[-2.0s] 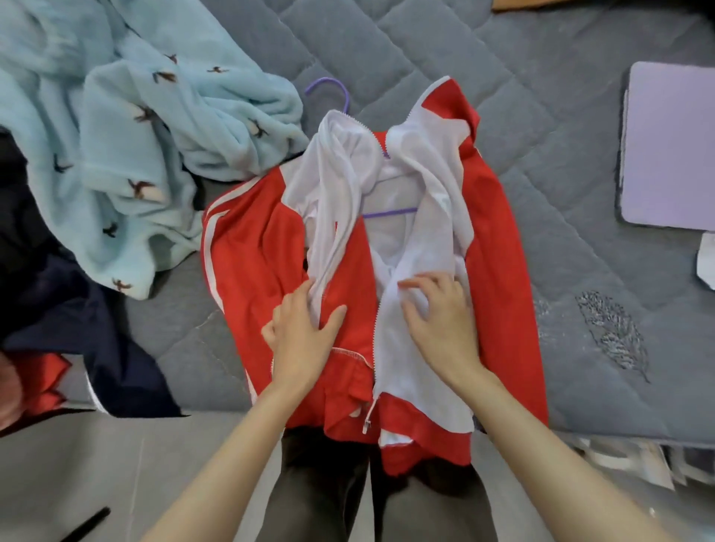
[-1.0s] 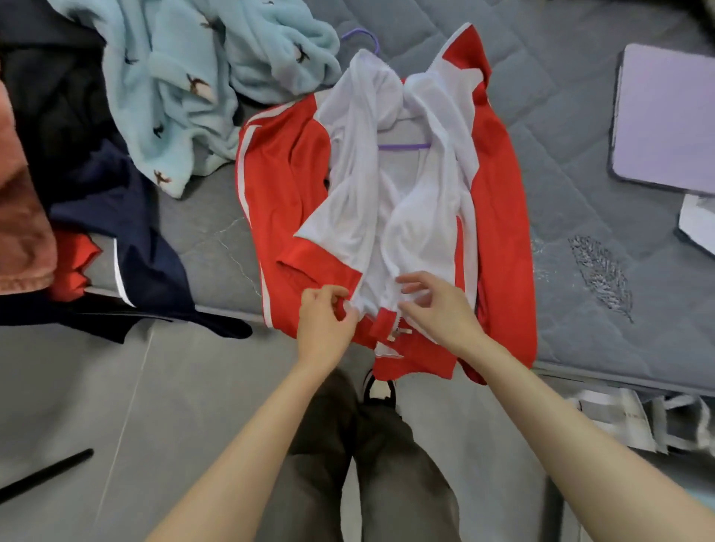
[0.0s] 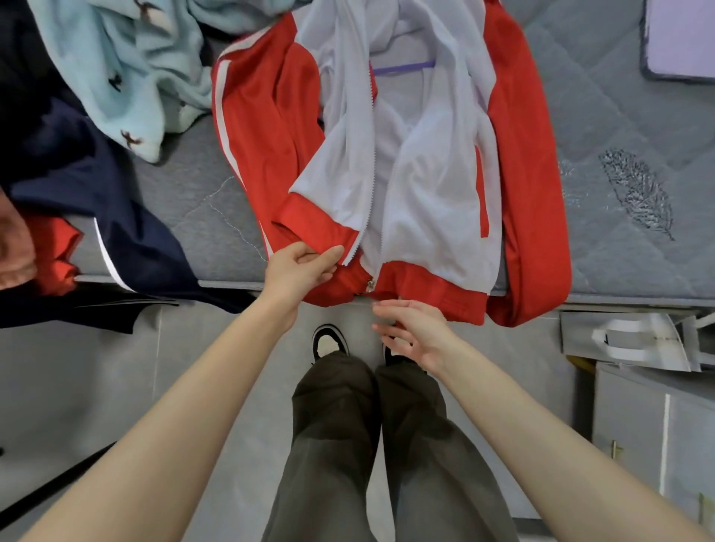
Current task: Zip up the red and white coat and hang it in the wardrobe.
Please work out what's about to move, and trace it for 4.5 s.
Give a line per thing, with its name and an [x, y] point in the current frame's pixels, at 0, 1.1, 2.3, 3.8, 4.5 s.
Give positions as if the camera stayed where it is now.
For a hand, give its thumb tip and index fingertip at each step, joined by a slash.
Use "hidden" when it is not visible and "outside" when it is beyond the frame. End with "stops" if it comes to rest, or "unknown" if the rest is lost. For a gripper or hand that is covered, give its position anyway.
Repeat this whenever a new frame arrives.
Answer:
red and white zip coat: [391, 151] [393, 155] [390, 167] stops
left hand: [341, 249]/[331, 258] [377, 276]/[369, 272] [370, 272]/[361, 270] [375, 265]/[366, 262] [368, 261]/[363, 262]
right hand: [370, 310]/[376, 305] [380, 300]/[377, 296] [373, 296]/[376, 294] [376, 283]/[377, 284] [381, 282]/[389, 289]

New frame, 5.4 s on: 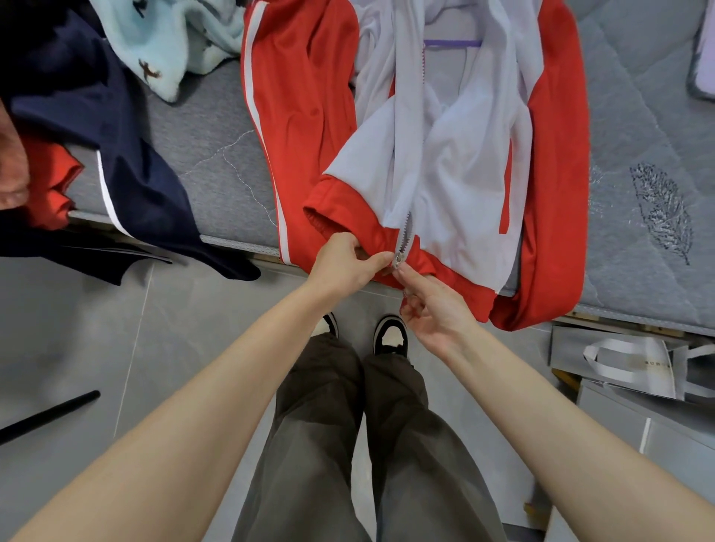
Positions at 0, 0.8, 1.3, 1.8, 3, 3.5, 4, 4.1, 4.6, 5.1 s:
red and white zip coat: [416, 140] [423, 139] [416, 164] [407, 164] [431, 116] [436, 90] [431, 133] [425, 133] stops
purple hanger: [451, 44] [451, 44] [451, 44] [451, 44] [451, 44] [451, 44] [451, 44] [451, 44] outside outside
left hand: [394, 250]/[379, 257] [396, 282]/[376, 299] [368, 319]/[365, 327] [325, 317]/[300, 313] [402, 163]/[402, 175] [439, 28]/[435, 53] [382, 106]/[372, 123] [381, 107]/[369, 121] [379, 110]/[367, 126] [366, 97]/[364, 117]
right hand: [394, 267]/[397, 272] [416, 284]/[414, 299] [386, 313]/[385, 320] [394, 245]/[395, 254] outside outside [462, 9]/[448, 15] [459, 40]/[453, 40] outside [506, 13]/[498, 8]

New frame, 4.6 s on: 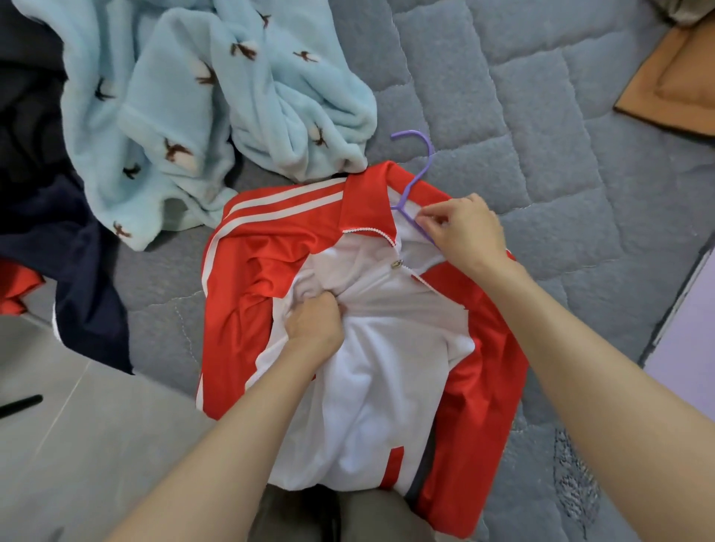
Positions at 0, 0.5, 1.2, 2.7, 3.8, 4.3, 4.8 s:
red and white zip coat: [363, 341] [365, 343] [352, 376] hidden hidden hidden hidden
purple hanger: [401, 206] [448, 231] [412, 239] hidden hidden hidden hidden
left hand: [336, 300]/[326, 302] [322, 294]/[321, 300] [268, 335]/[262, 343] unknown
right hand: [422, 215]/[413, 216] [471, 264]/[468, 252] [401, 248]/[411, 253] unknown

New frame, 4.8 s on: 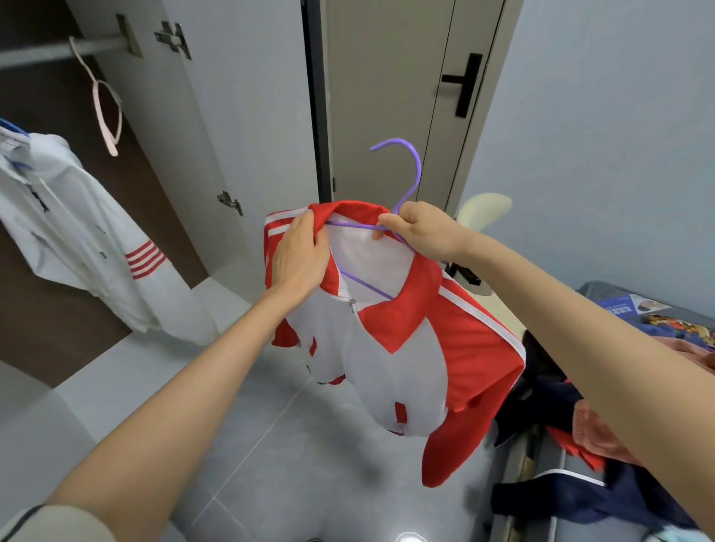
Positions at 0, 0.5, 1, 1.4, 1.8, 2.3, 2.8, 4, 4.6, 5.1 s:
red and white zip coat: [391, 335] [424, 362] [378, 357] [315, 323] [256, 258] [184, 213] [111, 198] [144, 215] stops
purple hanger: [392, 220] [432, 253] [357, 250] [282, 195] [174, 143] [88, 116] [17, 81] [47, 93] [47, 93] hidden
pink hanger: [105, 110] [105, 110] [105, 110] [105, 110] [105, 110] [105, 110] [105, 110] [75, 80] [110, 82] hidden
left hand: [317, 223]/[319, 216] [391, 271]/[371, 237] [318, 264]/[304, 273] [227, 203]/[225, 195] [98, 157]/[90, 156] [52, 140]/[46, 126] [33, 152]/[26, 151] [60, 129]/[57, 114] [288, 212]/[298, 203] [510, 292]/[519, 281]
right hand: [380, 210]/[375, 239] [418, 245]/[436, 278] [386, 268]/[392, 260] [307, 217]/[312, 232] [205, 166]/[203, 165] [106, 130]/[114, 141] [25, 88]/[33, 99] [115, 116]/[103, 114] [344, 233]/[335, 227] [573, 340]/[565, 332]

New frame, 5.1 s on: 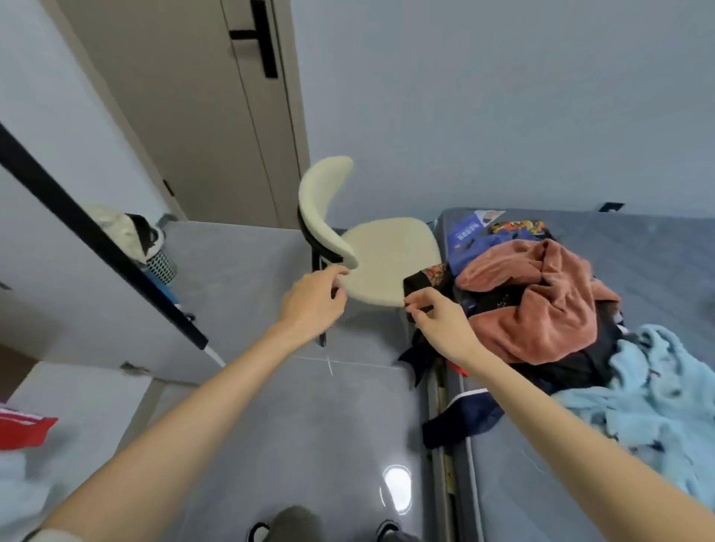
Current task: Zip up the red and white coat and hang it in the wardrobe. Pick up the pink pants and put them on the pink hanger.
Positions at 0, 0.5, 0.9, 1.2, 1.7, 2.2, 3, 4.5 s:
pink fleece pants: [540, 296] [540, 296] [537, 270] [529, 284] [535, 263] [539, 300] [523, 309] [491, 309]
left hand: [340, 287]/[348, 269] [481, 281]/[486, 263] [480, 271]/[478, 255] [468, 290]/[467, 268] [491, 241]/[490, 236] [491, 269]/[501, 269] [492, 276]/[488, 265] [401, 267]/[417, 254]
right hand: [414, 310]/[406, 303] [558, 333]/[554, 320] [527, 274]/[526, 260] [507, 281]/[505, 268] [538, 218]/[531, 215] [540, 311]/[550, 323] [552, 258]/[566, 255] [500, 297]/[502, 249]

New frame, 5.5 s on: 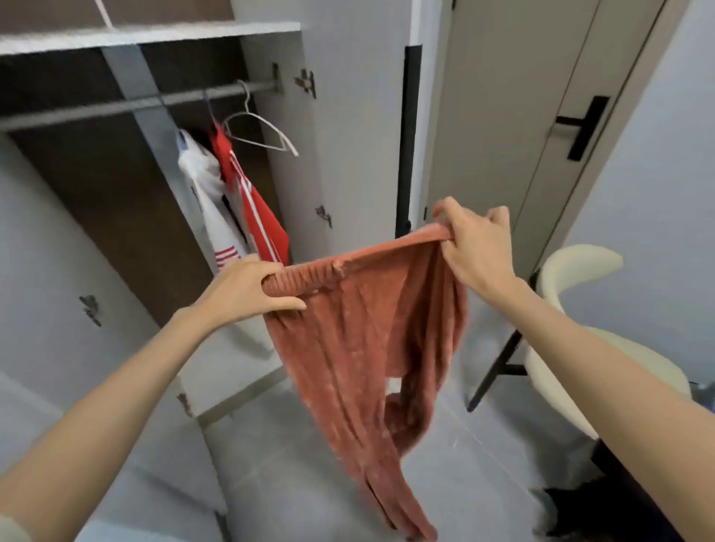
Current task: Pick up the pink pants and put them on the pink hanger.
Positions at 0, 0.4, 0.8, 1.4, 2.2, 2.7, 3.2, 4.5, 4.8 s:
pink fleece pants: [369, 341] [278, 330] [266, 313] [285, 280] [249, 191] [230, 184] [232, 191] [254, 348] [210, 378]
pink hanger: [257, 129] [257, 129] [257, 129] [257, 129] [245, 108] [241, 113] [254, 109] [321, 251] [277, 290]
left hand: [307, 303]/[281, 296] [223, 312]/[210, 303] [208, 259]/[183, 253] [208, 206]/[198, 205] [223, 130]/[218, 134] [221, 138]/[217, 142] [228, 141]/[226, 145] [253, 217]/[248, 244] [240, 231]/[234, 264]
right hand: [460, 238]/[439, 217] [378, 245]/[361, 251] [326, 258]/[349, 251] [338, 201]/[334, 203] [283, 142]/[280, 128] [256, 121]/[259, 125] [272, 116]/[271, 116] [326, 226]/[330, 241] [286, 250]/[289, 275]

